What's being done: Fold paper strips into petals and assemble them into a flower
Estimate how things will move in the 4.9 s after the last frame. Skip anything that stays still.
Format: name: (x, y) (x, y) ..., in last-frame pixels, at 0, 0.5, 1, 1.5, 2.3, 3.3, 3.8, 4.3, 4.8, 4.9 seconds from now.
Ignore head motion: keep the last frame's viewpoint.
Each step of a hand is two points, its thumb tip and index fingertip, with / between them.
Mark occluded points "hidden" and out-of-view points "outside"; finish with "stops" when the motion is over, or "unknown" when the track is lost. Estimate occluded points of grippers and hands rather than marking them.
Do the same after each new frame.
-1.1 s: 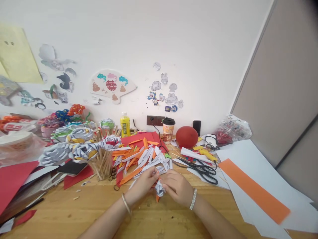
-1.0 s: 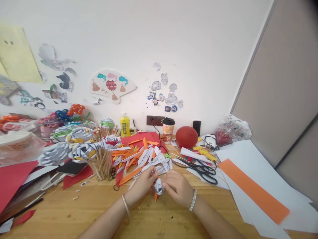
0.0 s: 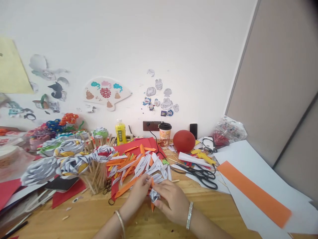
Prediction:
white and orange paper flower: (155, 195) (159, 203) (163, 205) (162, 204) (158, 202) (158, 205) (159, 206) (159, 196) (159, 199) (160, 201)
left hand: (154, 179)/(151, 184) (155, 185)/(157, 187) (164, 218)/(155, 199) (158, 213)/(157, 204) (160, 193)/(160, 196) (154, 196)/(155, 200) (162, 213)/(158, 195) (156, 200)/(157, 194) (161, 187)/(159, 195) (160, 191)/(159, 195)
right hand: (155, 202)/(150, 189) (175, 180)/(173, 183) (163, 193)/(161, 196) (160, 196)/(161, 200) (162, 192)/(162, 197) (159, 193)/(156, 195) (168, 185)/(167, 187) (161, 193)/(161, 194) (161, 189)/(160, 192) (161, 189)/(159, 193)

